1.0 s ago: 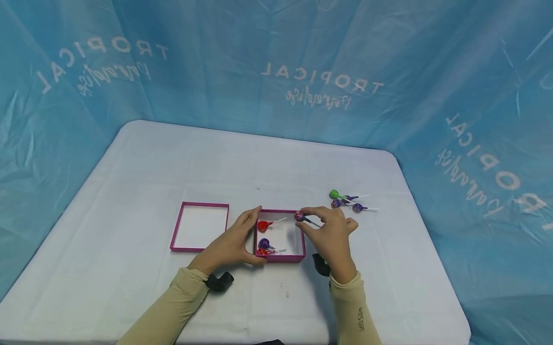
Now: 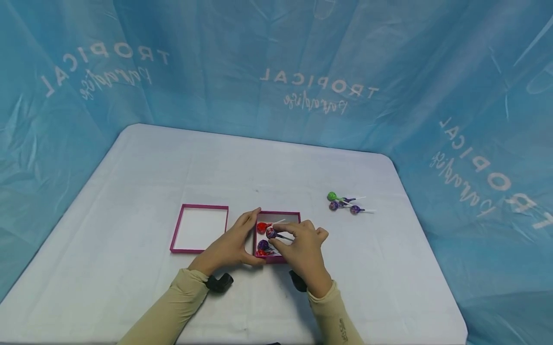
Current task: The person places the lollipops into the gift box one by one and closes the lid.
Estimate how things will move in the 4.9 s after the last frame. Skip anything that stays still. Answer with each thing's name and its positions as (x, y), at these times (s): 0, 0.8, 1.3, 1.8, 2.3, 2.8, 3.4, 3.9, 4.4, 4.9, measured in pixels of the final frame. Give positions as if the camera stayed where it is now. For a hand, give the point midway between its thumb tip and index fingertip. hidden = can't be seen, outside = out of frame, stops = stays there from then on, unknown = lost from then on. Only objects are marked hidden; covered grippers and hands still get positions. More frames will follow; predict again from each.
right hand: (272, 235) (267, 233) (266, 236) (267, 235) (270, 232) (281, 222) (309, 214) (318, 209) (335, 200) (356, 200)

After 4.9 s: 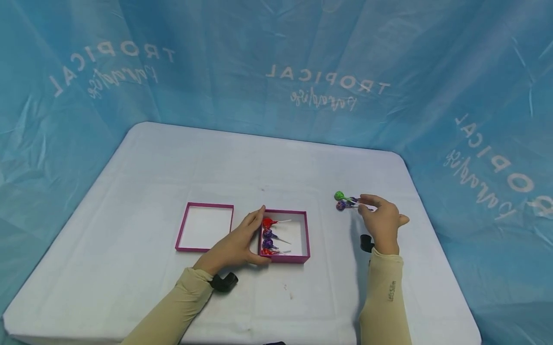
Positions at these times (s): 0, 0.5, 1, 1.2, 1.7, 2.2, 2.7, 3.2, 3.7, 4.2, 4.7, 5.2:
purple lollipop: (363, 210) (363, 210) (363, 208) (363, 208) (362, 209) (360, 206) (323, 207) (287, 223) (276, 238) (278, 243) stops
right hand: (364, 201) (369, 206) (369, 207) (368, 208) (368, 210) (364, 204) (324, 208) (288, 226) (279, 241) (279, 246) stops

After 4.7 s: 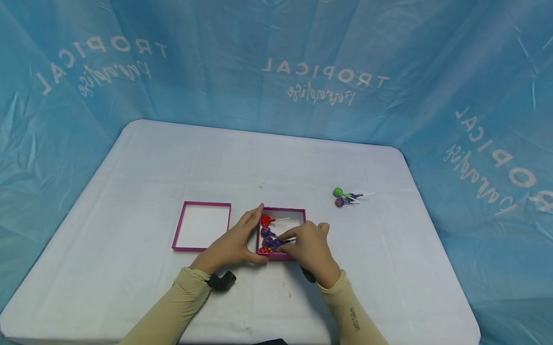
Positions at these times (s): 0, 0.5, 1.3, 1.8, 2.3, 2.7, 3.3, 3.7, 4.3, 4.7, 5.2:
right hand: (278, 246) (278, 244) (291, 232) (305, 220) (329, 201) (340, 197) stops

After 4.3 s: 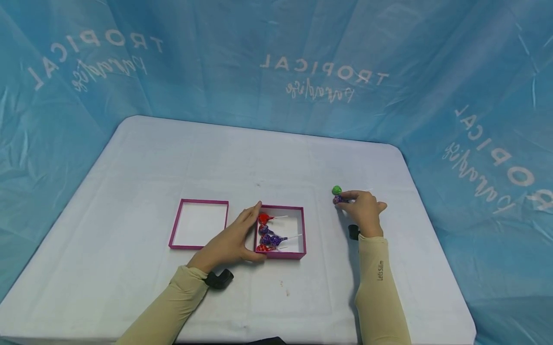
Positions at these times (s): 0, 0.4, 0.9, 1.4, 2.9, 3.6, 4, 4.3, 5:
purple lollipop with pink print: (337, 199) (337, 200) (336, 197) (328, 197) (279, 226) (274, 229) stops
right hand: (341, 200) (342, 200) (339, 197) (331, 198) (281, 228) stops

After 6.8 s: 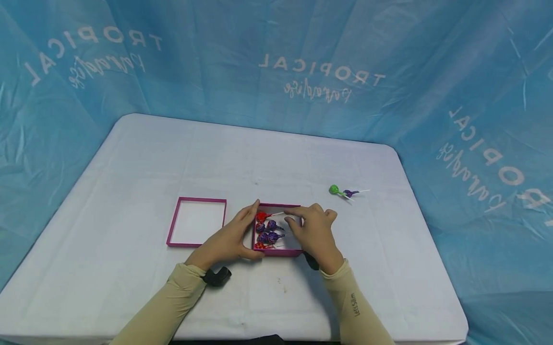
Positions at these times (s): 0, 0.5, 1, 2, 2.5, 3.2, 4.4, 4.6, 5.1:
green lollipop: (334, 190) (334, 190) (334, 190) (334, 190) (334, 190) (334, 190) (326, 188) (323, 187) (319, 188)
right hand: (286, 216) (316, 200) (332, 192) (341, 188) (339, 190) (337, 190) (329, 188) (325, 187) (321, 187)

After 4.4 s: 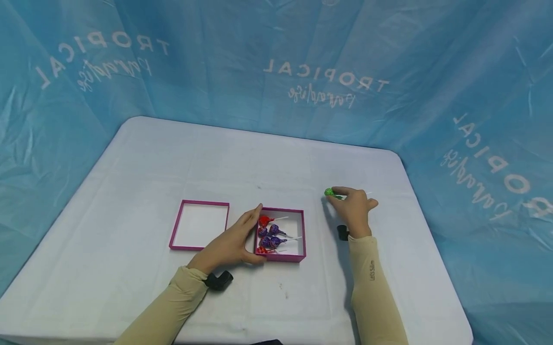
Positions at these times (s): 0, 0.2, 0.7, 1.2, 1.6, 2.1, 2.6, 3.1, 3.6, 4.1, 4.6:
green lollipop: (329, 193) (326, 191) (322, 192) (312, 198) (302, 206) (290, 213) (280, 218) (275, 222) stops
right hand: (332, 193) (328, 191) (324, 192) (315, 199) (303, 207) (291, 216) (281, 220) stops

